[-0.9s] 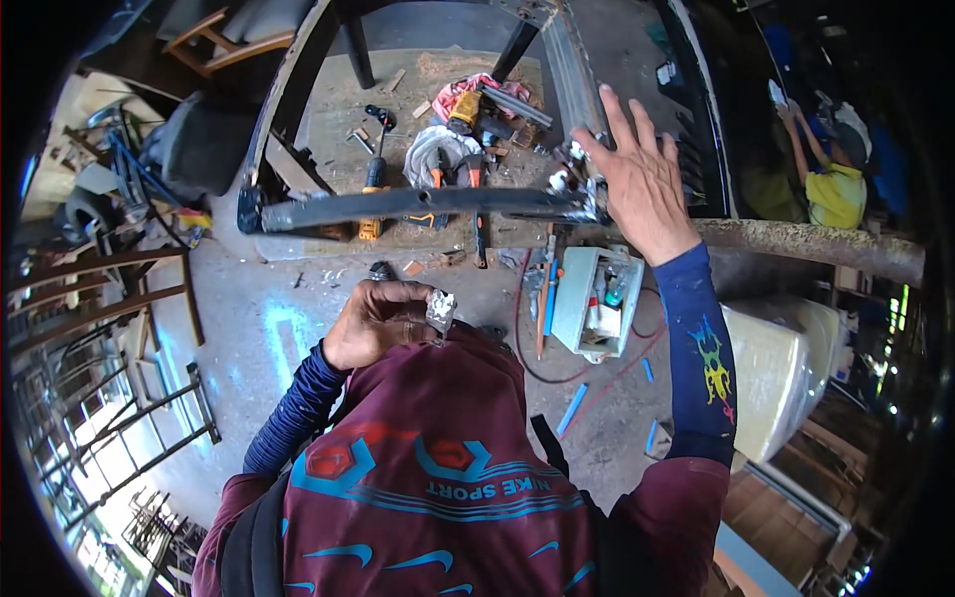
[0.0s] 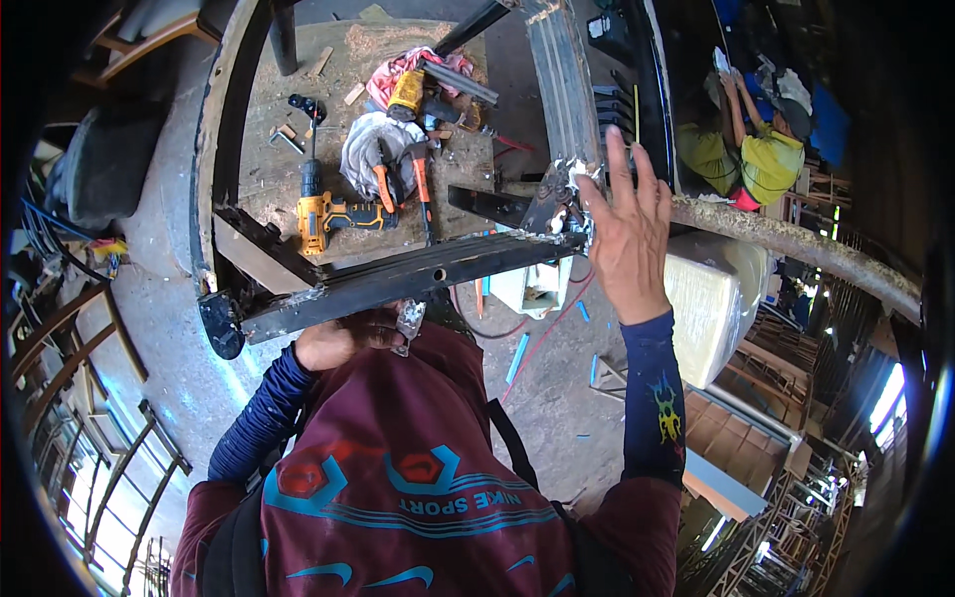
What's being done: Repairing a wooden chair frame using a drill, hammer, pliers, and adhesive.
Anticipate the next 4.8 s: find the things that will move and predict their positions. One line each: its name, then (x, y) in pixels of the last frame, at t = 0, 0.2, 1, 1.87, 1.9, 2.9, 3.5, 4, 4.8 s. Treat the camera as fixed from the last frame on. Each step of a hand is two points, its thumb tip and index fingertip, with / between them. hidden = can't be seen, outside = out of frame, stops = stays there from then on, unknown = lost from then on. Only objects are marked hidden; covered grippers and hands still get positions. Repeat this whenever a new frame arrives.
wooden corner block smeared with white adhesive: (407, 322) (412, 324) (409, 320) (392, 321) (392, 321) (494, 323) (519, 324) (516, 327) (590, 184)
left hand: (377, 321)/(395, 296) (387, 331)/(401, 298) (397, 332)/(407, 300) (381, 325)/(393, 306) (381, 325)/(393, 306) (480, 322)/(496, 307) (503, 307)/(512, 296) (497, 312)/(505, 305) (585, 217)/(571, 186)
right hand: (609, 214)/(585, 176) (615, 202)/(585, 164) (614, 250)/(568, 207) (606, 245)/(574, 222) (603, 247)/(571, 226) (585, 334)/(552, 295) (560, 357)/(533, 327) (547, 350)/(528, 325) (609, 253)/(637, 217)

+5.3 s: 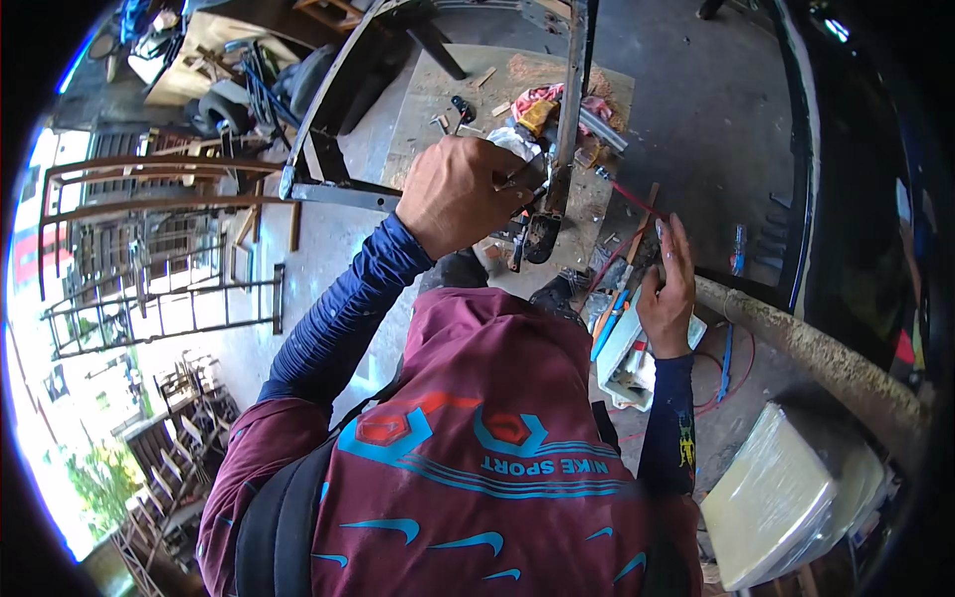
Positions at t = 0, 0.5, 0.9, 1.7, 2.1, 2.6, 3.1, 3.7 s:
wooden corner block smeared with white adhesive: (533, 176) (533, 198) (507, 184) (516, 184) (504, 187) (442, 191) (486, 229) (592, 248)
left hand: (519, 195)/(519, 172) (513, 192)/(520, 180) (521, 194)/(528, 175) (507, 203)/(519, 186) (510, 193)/(517, 175) (488, 194)/(491, 162) (509, 211)/(507, 139) (210, 284)/(232, 231)
right hand: (663, 269)/(666, 220) (653, 229)/(648, 179) (649, 200)/(645, 146) (629, 210)/(627, 155) (609, 241)/(620, 217) (580, 233)/(597, 224) (539, 171)/(536, 159) (517, 152)/(525, 148)

